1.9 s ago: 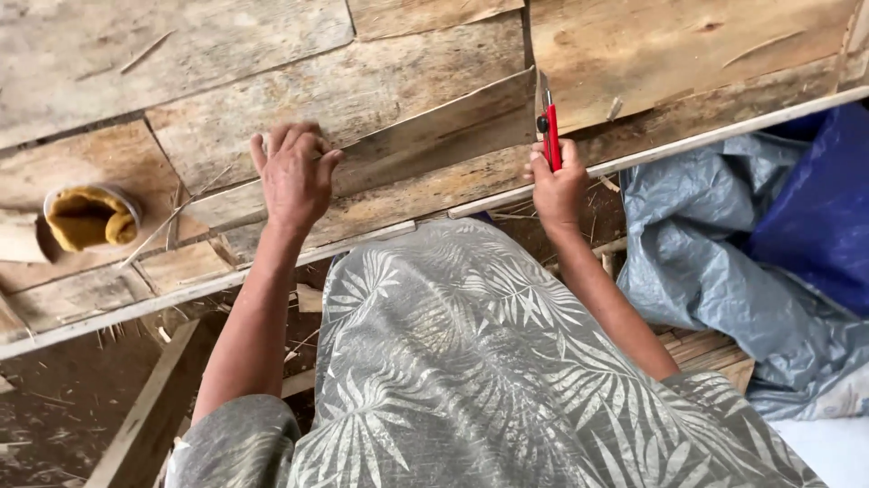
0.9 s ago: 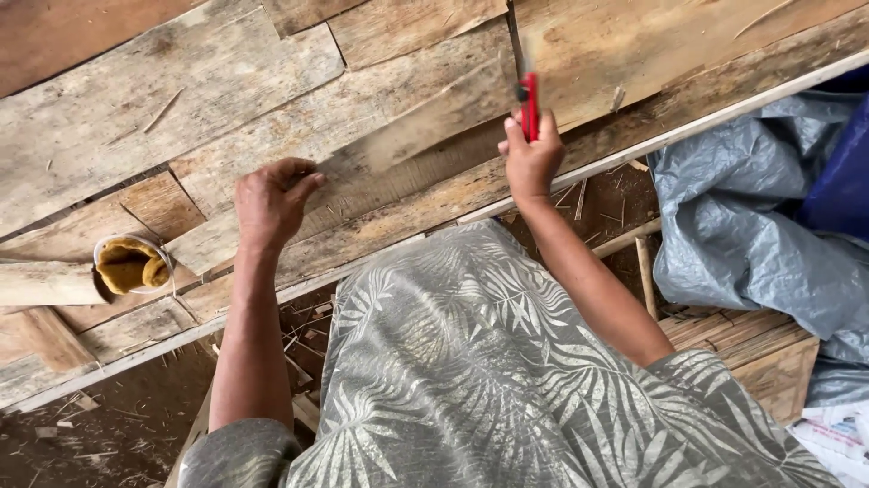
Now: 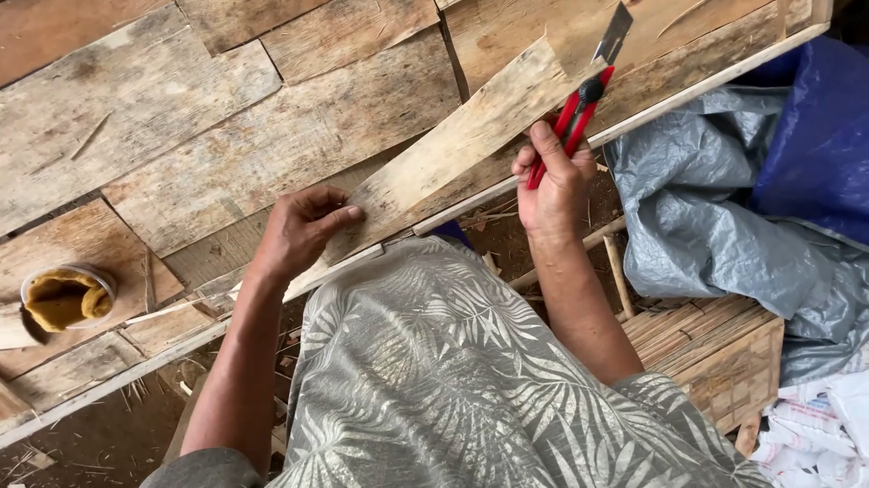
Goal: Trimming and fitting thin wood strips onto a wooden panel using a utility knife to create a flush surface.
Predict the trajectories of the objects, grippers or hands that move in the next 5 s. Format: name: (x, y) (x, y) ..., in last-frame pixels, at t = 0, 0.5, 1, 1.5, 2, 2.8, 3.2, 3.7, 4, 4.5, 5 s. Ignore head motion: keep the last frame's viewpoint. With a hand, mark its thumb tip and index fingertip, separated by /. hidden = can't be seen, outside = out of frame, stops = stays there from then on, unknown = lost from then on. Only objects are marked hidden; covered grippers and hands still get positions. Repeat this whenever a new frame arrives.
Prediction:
red utility knife: (581, 103) (558, 116) (692, 188) (485, 174) (489, 153) (493, 133) (518, 143) (522, 141) (487, 106) (500, 88) (484, 80)
long narrow veneer strip: (401, 183) (425, 195) (360, 186) (297, 241) (299, 239) (327, 227) (335, 232) (325, 211) (337, 208) (363, 194) (330, 196)
left hand: (364, 213)/(360, 205) (413, 222)/(407, 214) (356, 188)/(351, 197) (331, 221)/(324, 204) (334, 214)/(330, 201) (358, 214)/(359, 206) (371, 221)/(373, 211) (364, 187)/(365, 175) (367, 180)/(370, 167) (197, 286)/(165, 290) (201, 281)/(176, 280)
right hand: (538, 124)/(546, 124) (514, 145)/(522, 141) (650, 181)/(664, 185) (489, 196)/(489, 165) (481, 173)/(483, 167) (482, 165)/(494, 155) (503, 171)/(510, 166) (514, 161)/(517, 152) (477, 131)/(481, 123) (486, 127)/(491, 119) (475, 123)/(474, 112)

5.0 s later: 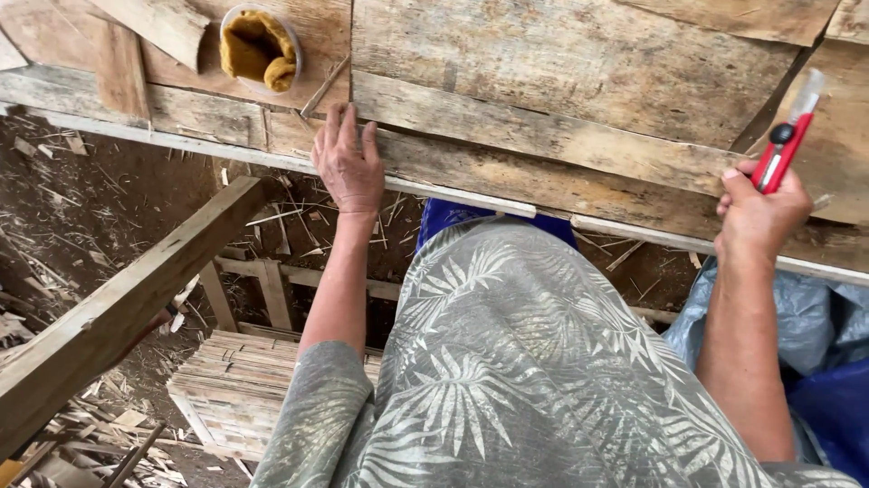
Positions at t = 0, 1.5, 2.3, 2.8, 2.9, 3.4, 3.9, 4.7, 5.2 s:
red utility knife: (785, 141) (747, 161) (729, 170) (734, 155) (731, 155) (750, 152) (755, 139) (747, 129) (783, 124)
long narrow veneer strip: (543, 136) (524, 134) (520, 134) (524, 131) (523, 129) (536, 128) (538, 130) (533, 141) (533, 141)
left hand: (370, 123)/(349, 104) (466, 123)/(440, 72) (493, 130)/(467, 74) (505, 126)/(519, 80) (575, 141)/(609, 100) (656, 155)/(680, 117) (655, 158)/(684, 121) (541, 103)/(511, 44) (555, 106)/(527, 48)
right hand: (726, 171)/(741, 162) (721, 184)/(739, 176) (704, 184)/(727, 178) (706, 182)/(727, 174) (705, 181)/(726, 173) (718, 181)/(738, 175) (726, 158)/(753, 162) (716, 154)/(748, 143) (751, 148)/(759, 156)

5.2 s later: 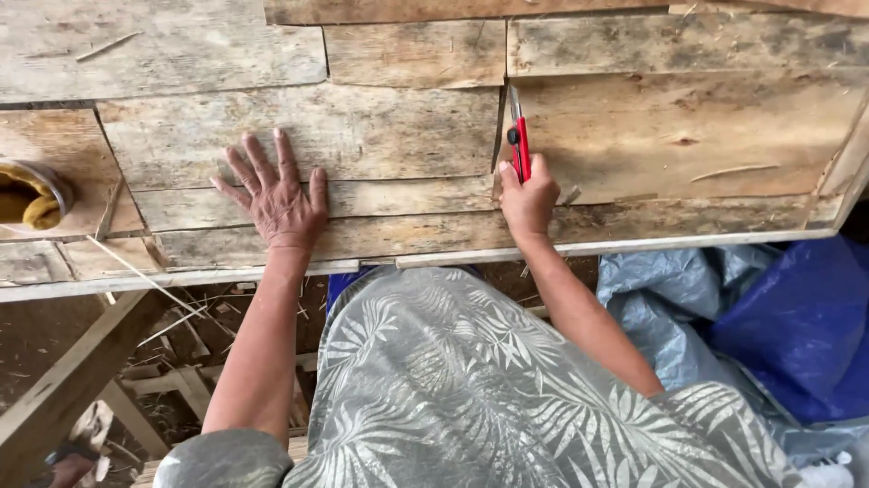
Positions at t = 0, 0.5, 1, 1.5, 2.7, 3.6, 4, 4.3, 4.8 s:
red utility knife: (519, 140) (501, 143) (513, 142) (521, 127) (515, 126) (516, 133) (506, 144) (506, 125) (512, 121)
left hand: (324, 172)/(278, 130) (244, 161)/(168, 151) (196, 129)/(101, 138) (190, 133)/(100, 136) (177, 135)/(102, 144) (189, 133)/(106, 140) (189, 134)/(109, 141) (189, 134)/(109, 142) (177, 147)/(150, 195)
right hand: (505, 164)/(514, 168) (494, 164)/(509, 133) (503, 163)/(518, 133) (507, 150)/(519, 137) (497, 148)/(517, 137) (500, 153)/(518, 137) (498, 156)/(509, 131) (496, 150)/(506, 125) (502, 147)/(508, 127)

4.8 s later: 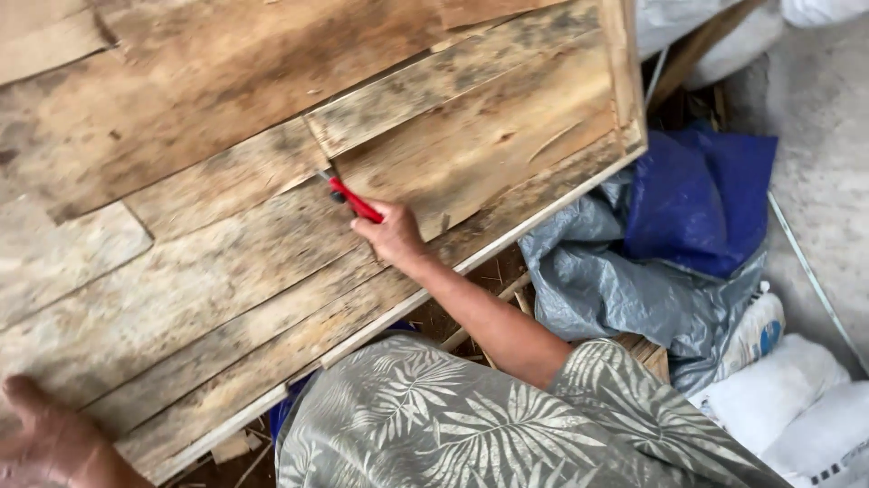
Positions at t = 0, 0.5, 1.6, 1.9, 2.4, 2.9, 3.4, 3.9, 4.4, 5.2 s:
red utility knife: (350, 198) (346, 200) (368, 170) (375, 170) (331, 235) (177, 366) (156, 350) (276, 361) outside outside
right hand: (354, 224)/(351, 203) (348, 222)/(345, 203) (364, 204)/(370, 200) (368, 207)/(374, 199) (327, 276)/(331, 267) (182, 409)/(189, 401) (159, 397)/(167, 388) (259, 393)/(269, 382) outside outside

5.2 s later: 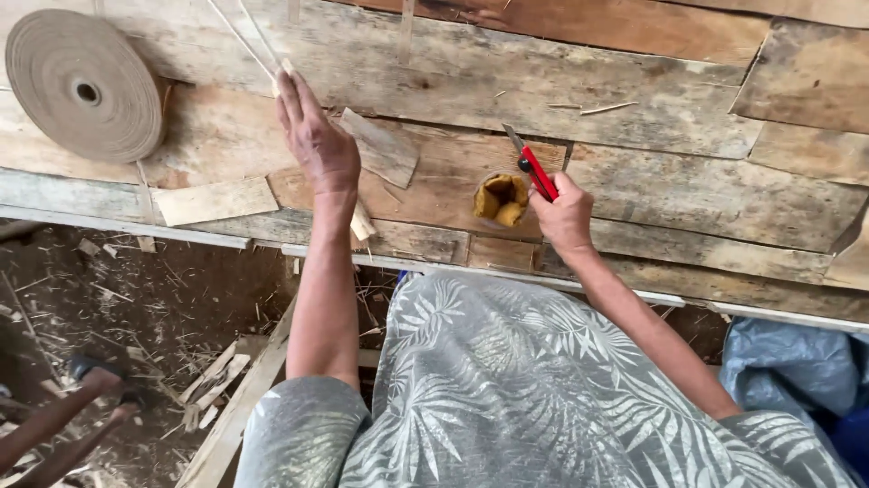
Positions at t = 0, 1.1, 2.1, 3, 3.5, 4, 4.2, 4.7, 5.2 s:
red utility knife: (532, 165) (573, 160) (578, 151) (492, 133) (445, 163) stops
wide curled veneer piece: (356, 217) (356, 217) (356, 217) (308, 147) (311, 138) (322, 135) (354, 137) (346, 29) (313, 142)
tapered wood splinter: (244, 41) (244, 41) (244, 41) (244, 41) (244, 41) (300, 20) (327, 50) outside outside
long thin white wood stick: (261, 34) (261, 34) (261, 34) (261, 34) (261, 34) outside outside outside (235, 29)
left hand: (312, 134)/(288, 73) (454, 200)/(434, 131) (418, 146)/(358, 118) (340, 169)/(285, 165) (319, 178)/(287, 158) (301, 174)/(293, 154) (292, 165)/(289, 150) (314, 114)/(317, 94) (327, 154)/(325, 147)
right hand: (534, 186)/(541, 189) (567, 175)/(573, 170) (565, 177)/(576, 174) (489, 161)/(501, 153) (359, 182)/(371, 142) (347, 183)/(353, 168) (372, 175)/(379, 165) (352, 108)/(356, 78) (335, 199)/(339, 184)

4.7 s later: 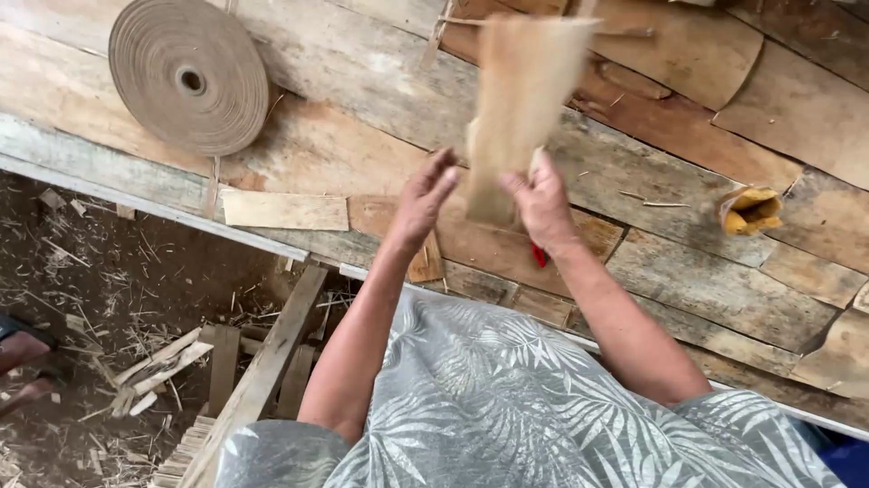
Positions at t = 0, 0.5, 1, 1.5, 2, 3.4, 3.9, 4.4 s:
wide curled veneer piece: (520, 115) (433, 190) (348, 207) (323, 85) hidden hidden hidden hidden
small brown veneer piece: (425, 260) (429, 261) (432, 263) (421, 247) (413, 254) (470, 211) stops
long thin white wood stick: (482, 57) (424, 87) (403, 154) (397, 73) (403, 151) (403, 35) stops
left hand: (453, 171)/(451, 149) (445, 205)/(440, 196) (369, 215)/(359, 206) (338, 103)/(332, 99) unknown
right hand: (497, 179)/(509, 154) (440, 246)/(444, 231) (425, 283)/(436, 246) (436, 273)/(446, 245) (417, 279)/(439, 256) outside unknown

